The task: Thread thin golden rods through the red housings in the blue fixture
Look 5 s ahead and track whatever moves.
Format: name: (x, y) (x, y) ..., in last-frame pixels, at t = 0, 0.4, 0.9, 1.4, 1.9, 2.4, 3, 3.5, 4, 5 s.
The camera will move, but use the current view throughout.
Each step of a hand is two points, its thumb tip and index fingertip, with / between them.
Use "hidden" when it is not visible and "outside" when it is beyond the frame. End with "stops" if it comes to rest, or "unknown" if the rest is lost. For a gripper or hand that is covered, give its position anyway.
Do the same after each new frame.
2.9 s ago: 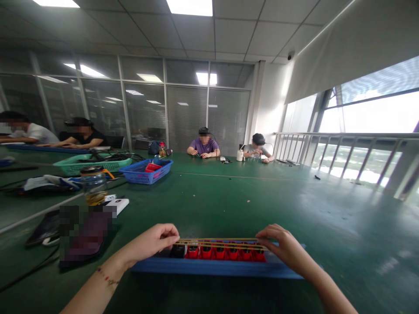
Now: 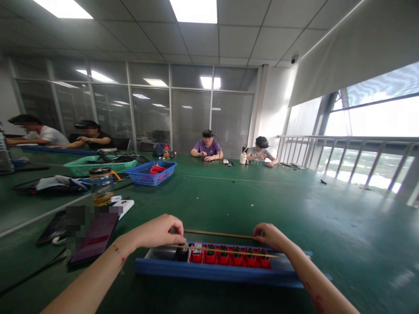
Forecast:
thin golden rod: (221, 233) (219, 233) (220, 233) (222, 234) (221, 234) (220, 234) (217, 233) (221, 225) (224, 239) (224, 246)
thin golden rod: (221, 235) (219, 235) (220, 235) (222, 235) (221, 235) (220, 234) (217, 234) (221, 226) (223, 241) (224, 249)
thin golden rod: (231, 252) (229, 252) (224, 236) (222, 236) (221, 236) (220, 235) (217, 236) (221, 226) (223, 242) (224, 250)
left hand: (185, 239)/(182, 241) (181, 245)/(178, 250) (182, 229)/(182, 231) (192, 232)/(192, 231) (185, 249)/(184, 246) (182, 248)/(184, 243) (177, 233)/(187, 229) (183, 230)/(187, 230) (181, 230)/(184, 235) (181, 237)/(183, 234)
right hand: (256, 237)/(255, 238) (256, 238)/(254, 238) (255, 223)/(254, 232) (255, 238)/(253, 238) (256, 238)/(253, 239) (256, 238)/(253, 238) (258, 237)/(252, 239) (259, 225)/(254, 224) (271, 247)/(264, 243) (267, 249)/(269, 253)

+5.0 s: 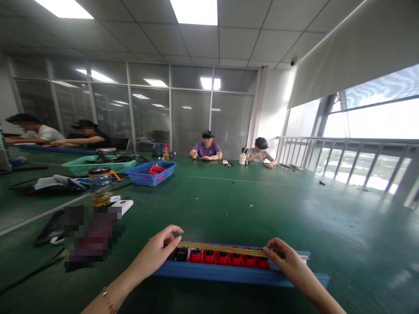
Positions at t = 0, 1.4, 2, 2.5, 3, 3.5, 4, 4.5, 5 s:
thin golden rod: (223, 246) (216, 219) (218, 230) stops
thin golden rod: (223, 249) (216, 248) (215, 247) (226, 230) (213, 230) (212, 230) (213, 230) (215, 230) (216, 232)
thin golden rod: (223, 250) (217, 251) (217, 251) (217, 251) (219, 252) (222, 252) (223, 234) (215, 233) (216, 233)
left hand: (180, 237)/(182, 234) (176, 212)/(176, 214) (184, 226)/(184, 229) (184, 225)/(184, 227) (176, 240)/(175, 244) (175, 246)/(173, 251) (171, 226)/(172, 232) (183, 229)/(183, 232) (180, 228)/(187, 230)
right hand: (266, 249)/(268, 253) (267, 249)/(270, 239) (269, 248)/(271, 255) (274, 226)/(272, 233) (251, 233)/(251, 234) (251, 233)/(249, 232) (251, 233)/(249, 234) (246, 238)/(247, 233) (253, 236)/(247, 235)

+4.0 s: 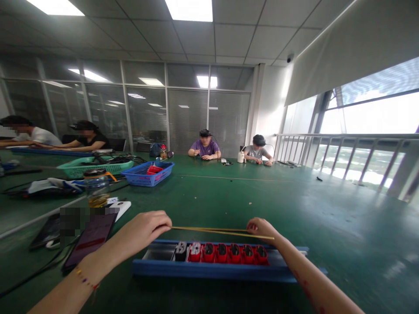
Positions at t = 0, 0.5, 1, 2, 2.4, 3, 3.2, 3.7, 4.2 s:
thin golden rod: (213, 229) (214, 229) (215, 230) (225, 234) (225, 237) (223, 245) (223, 245) (223, 243) (222, 238)
thin golden rod: (211, 229) (214, 229) (215, 230) (224, 235) (224, 239) (223, 247) (222, 246) (223, 247) (227, 248)
thin golden rod: (221, 232) (214, 231) (215, 231) (224, 237) (225, 241) (223, 249) (223, 248) (224, 249) (227, 249)
left hand: (169, 227)/(170, 232) (182, 229)/(182, 232) (179, 228)/(186, 230) (187, 230)/(185, 240) (186, 233)/(186, 240) (186, 237)/(184, 244) (186, 238)/(185, 245) (186, 236)/(185, 245) (186, 237)/(186, 241)
right hand: (250, 231)/(248, 231) (245, 235)/(246, 231) (252, 233)/(246, 233) (266, 241)/(260, 236) (266, 245)/(263, 240) (260, 243)/(259, 247) (259, 243)/(258, 248) (260, 243)/(258, 246) (264, 234)/(262, 242)

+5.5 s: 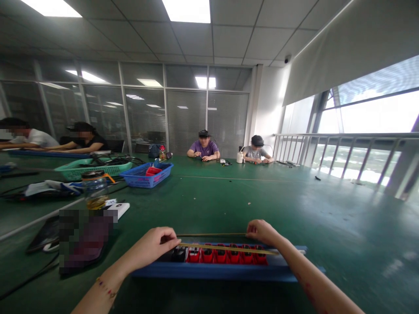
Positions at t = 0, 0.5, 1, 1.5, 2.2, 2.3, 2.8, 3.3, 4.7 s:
thin golden rod: (224, 248) (226, 248) (226, 247) (227, 245) (215, 237) (213, 232) stops
thin golden rod: (224, 249) (224, 249) (224, 249) (224, 249) (224, 249) (224, 249) (224, 249) (222, 250) (214, 234)
left hand: (181, 239)/(176, 247) (182, 239)/(176, 247) (179, 240)/(174, 248) (178, 234)/(179, 238) (176, 228)/(173, 231) (179, 229)/(175, 230) (185, 230)/(183, 232) (175, 246)/(176, 244) (184, 229)/(183, 231)

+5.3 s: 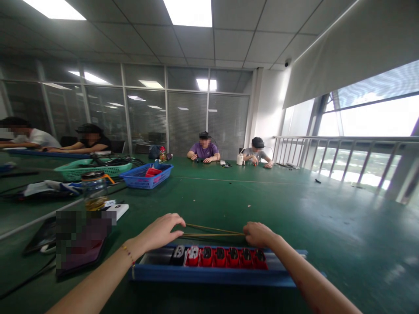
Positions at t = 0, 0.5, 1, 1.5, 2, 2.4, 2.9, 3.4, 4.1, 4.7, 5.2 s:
thin golden rod: (215, 229) (219, 230) (222, 235) (223, 237) (221, 240) (220, 245) (219, 246) (217, 246) (217, 243) (209, 229) (215, 232)
thin golden rod: (213, 234) (219, 231) (222, 237) (223, 238) (221, 241) (220, 247) (219, 247) (217, 247) (211, 248) stops
thin golden rod: (213, 235) (219, 233) (222, 238) (223, 239) (221, 244) (220, 249) (219, 250) (217, 250) (212, 250) stops
left hand: (184, 232)/(185, 228) (193, 237)/(197, 214) (191, 236)/(188, 243) (184, 233)/(182, 242) (185, 237)/(182, 244) (185, 240)/(181, 248) (186, 238)/(179, 253) (183, 238)/(176, 248) (179, 236)/(178, 243) (174, 225)/(173, 229) (180, 230)/(183, 231)
right hand: (249, 235)/(246, 237) (260, 230)/(252, 231) (264, 240)/(252, 235) (263, 243)/(263, 246) (263, 242)/(259, 240) (259, 247)/(255, 246) (258, 246)/(254, 252) (258, 242)/(256, 252) (259, 244)/(257, 254) (258, 245)/(262, 253) (259, 246)/(264, 254)

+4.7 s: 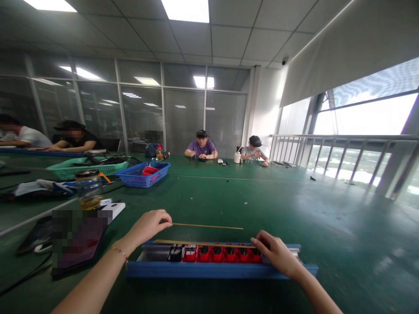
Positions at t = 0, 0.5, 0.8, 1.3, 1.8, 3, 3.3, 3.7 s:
thin golden rod: (206, 243) (205, 243) (211, 239) (219, 227) (206, 229) (209, 228) stops
thin golden rod: (206, 245) (206, 245) (206, 245) (206, 245) (215, 246) (209, 233) stops
left hand: (172, 223)/(171, 226) (178, 227)/(181, 229) (179, 228)/(181, 227) (176, 236)/(175, 241) (170, 246)/(172, 247) (175, 229)/(176, 226) (171, 228)/(175, 229) (169, 230)/(174, 231)
right hand: (254, 240)/(258, 248) (255, 241)/(260, 249) (262, 228)/(267, 241) (264, 218)/(267, 230) (243, 232)/(247, 233) (243, 233)/(243, 230) (246, 229)/(243, 231) (248, 233)/(245, 230)

